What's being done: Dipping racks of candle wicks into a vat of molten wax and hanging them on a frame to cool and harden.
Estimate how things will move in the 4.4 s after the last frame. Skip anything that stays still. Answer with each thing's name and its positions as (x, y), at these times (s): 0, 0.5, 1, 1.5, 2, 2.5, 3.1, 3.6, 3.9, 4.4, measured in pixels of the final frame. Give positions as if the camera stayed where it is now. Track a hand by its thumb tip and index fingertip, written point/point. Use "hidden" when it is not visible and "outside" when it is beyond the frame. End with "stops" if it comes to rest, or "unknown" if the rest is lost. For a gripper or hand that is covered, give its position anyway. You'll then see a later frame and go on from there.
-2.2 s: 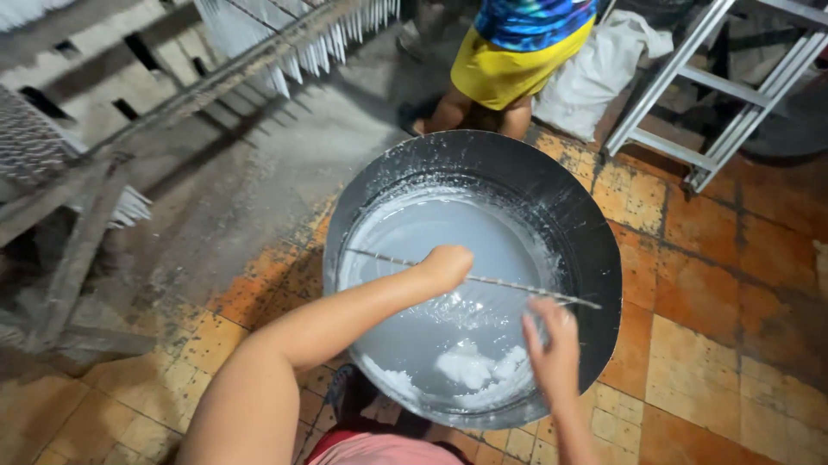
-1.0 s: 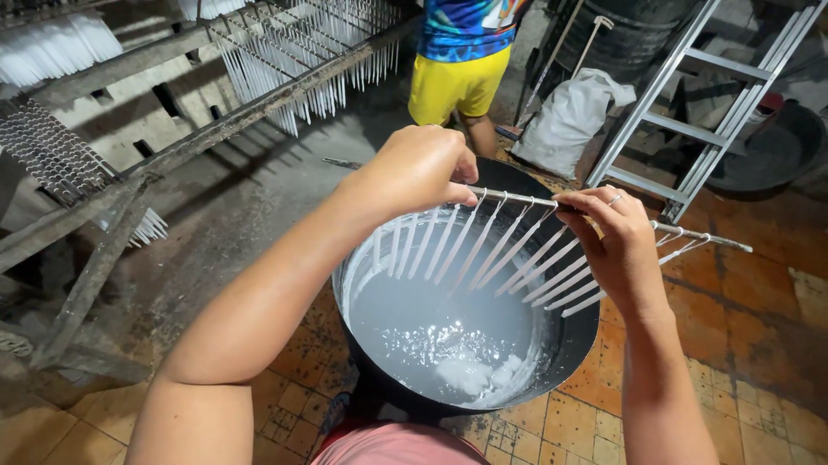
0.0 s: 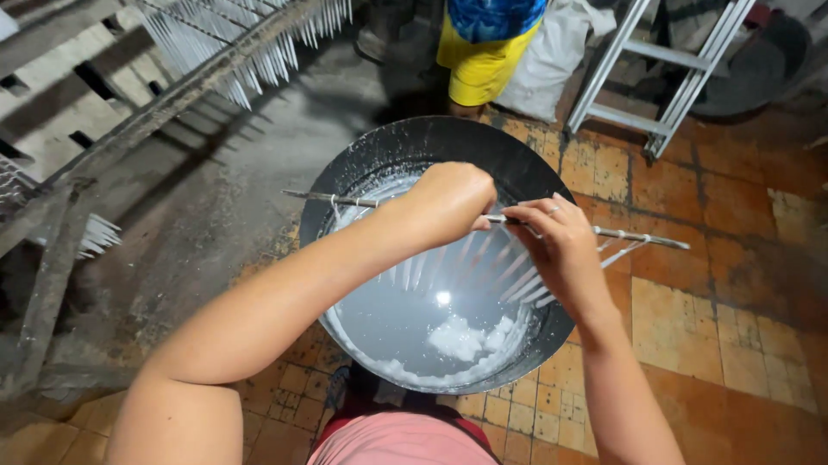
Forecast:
thin grey rod of hanging candle wicks: (481, 239) (437, 223) (418, 270) (422, 271) (444, 250) (482, 223) (489, 218) (475, 222) (447, 218) (419, 249)
left hand: (485, 227)/(476, 215) (440, 224)/(431, 217) (413, 281)/(415, 281) (420, 279)/(417, 277) (443, 246)/(433, 240) (482, 204)/(467, 190) (507, 194)/(484, 177) (472, 204)/(466, 193) (446, 208)/(440, 201) (416, 258)/(412, 258)
right hand: (510, 229)/(506, 215) (474, 339)/(476, 321) (470, 326)/(471, 322) (469, 323)/(470, 320) (492, 281)/(497, 263) (542, 206)/(536, 188) (561, 191)/(554, 177) (534, 206)/(533, 186) (508, 285)/(506, 272) (491, 324)/(494, 315)

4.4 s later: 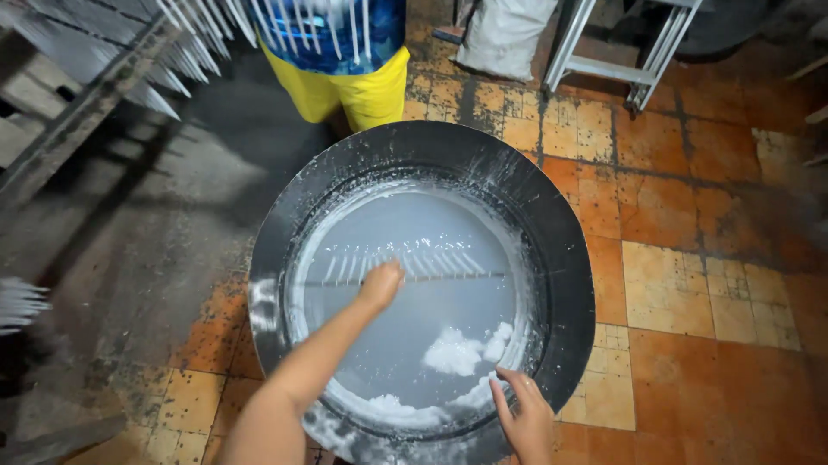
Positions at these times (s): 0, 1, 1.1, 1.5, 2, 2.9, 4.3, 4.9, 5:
thin grey rod of hanging candle wicks: (401, 271) (415, 283) (423, 290) (456, 336) (470, 384) (527, 436) (430, 296) (401, 274) (399, 280)
left hand: (399, 281)/(394, 282) (411, 285)/(403, 282) (419, 289)/(406, 284) (459, 317)/(440, 303) (447, 362)/(427, 340) (563, 398)/(547, 401) (426, 291)/(414, 287) (395, 286)/(392, 287) (395, 289)/(392, 289)
right hand: (494, 385)/(496, 371) (485, 379)/(491, 362) (495, 357)/(499, 339) (525, 323)/(520, 306) (583, 339)/(586, 322) (680, 403)/(685, 401) (501, 400)/(496, 387) (494, 386)/(492, 385) (491, 385)/(488, 388)

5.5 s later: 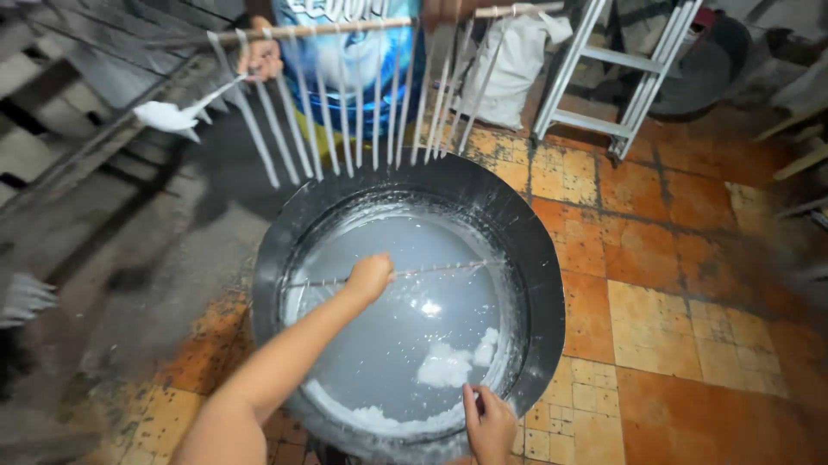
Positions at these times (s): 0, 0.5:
thin grey rod of hanging candle wicks: (397, 276) (415, 272)
left hand: (392, 277)/(385, 274) (419, 243)/(402, 234)

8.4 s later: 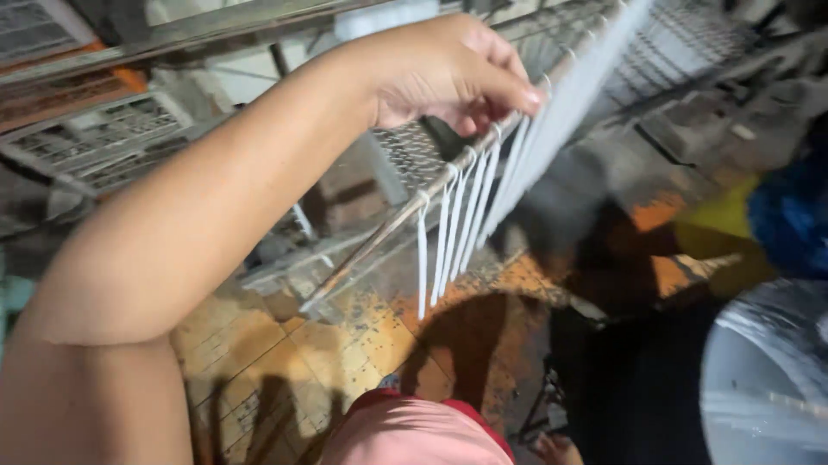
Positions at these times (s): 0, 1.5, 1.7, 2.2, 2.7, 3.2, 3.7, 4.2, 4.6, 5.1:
brown wooden rod of hanging candle wicks: (507, 158) outside outside outside outside (739, 438) (757, 443) outside outside outside
left hand: (538, 112)/(525, 110) outside outside outside outside (738, 443)/(732, 439) (757, 444)/(746, 439) outside outside outside
right hand: (547, 443)/(544, 432) outside outside outside outside outside outside outside outside outside

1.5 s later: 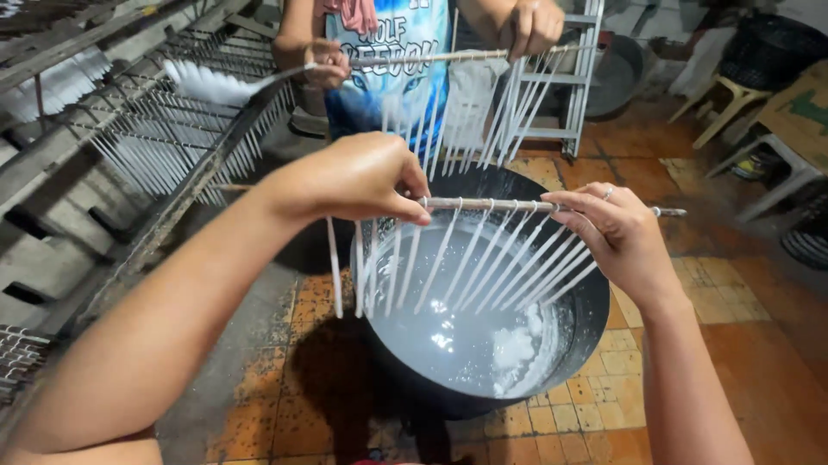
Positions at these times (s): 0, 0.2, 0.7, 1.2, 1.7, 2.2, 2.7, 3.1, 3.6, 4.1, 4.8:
brown wooden rod of hanging candle wicks: (455, 235) (480, 226) (545, 222) (505, 249) (459, 302) (465, 296) (528, 251) (553, 256) (542, 273) (538, 280) (534, 277)
left hand: (427, 226)/(418, 213) (466, 221)/(455, 211) (541, 211)/(532, 203) (508, 241)/(499, 240) (461, 305)/(457, 306) (465, 297)/(459, 299) (526, 244)/(517, 242) (555, 246)/(543, 241) (537, 264)/(527, 255) (514, 274)/(509, 268) (470, 286)/(465, 277)
right hand: (555, 215)/(547, 200) (578, 207)/(565, 190) (612, 193)/(603, 182) (571, 230)/(566, 205) (554, 321)/(551, 307) (550, 322)/(548, 315) (571, 230)/(566, 216) (597, 235)/(591, 223) (589, 248)/(581, 237) (584, 254)/(577, 245) (585, 250)/(577, 244)

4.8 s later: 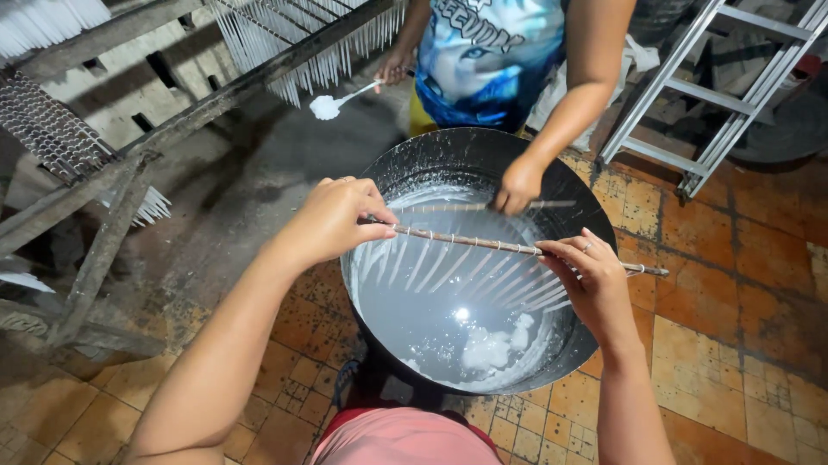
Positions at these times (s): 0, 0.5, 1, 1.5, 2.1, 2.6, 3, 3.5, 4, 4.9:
brown wooden rod of hanging candle wicks: (466, 258) (466, 261) (477, 267) (461, 265) (441, 268) (433, 298) (444, 276) (466, 262) (483, 247) (476, 247)
left hand: (391, 237)/(393, 226) (402, 241)/(406, 226) (465, 250)/(465, 237) (466, 257)/(461, 253) (441, 275)/(436, 275) (422, 305)/(430, 307) (440, 276)/(440, 279) (466, 260)/(460, 255) (495, 230)/(477, 226) (484, 239)/(463, 230)
right hand: (541, 258)/(536, 247) (545, 260)/(539, 248) (540, 263)/(536, 250) (523, 263)/(528, 240) (512, 332)/(514, 323) (512, 326)/(514, 321) (505, 331)/(509, 327) (552, 304)/(556, 288) (616, 257)/(621, 237) (647, 266)/(651, 245)

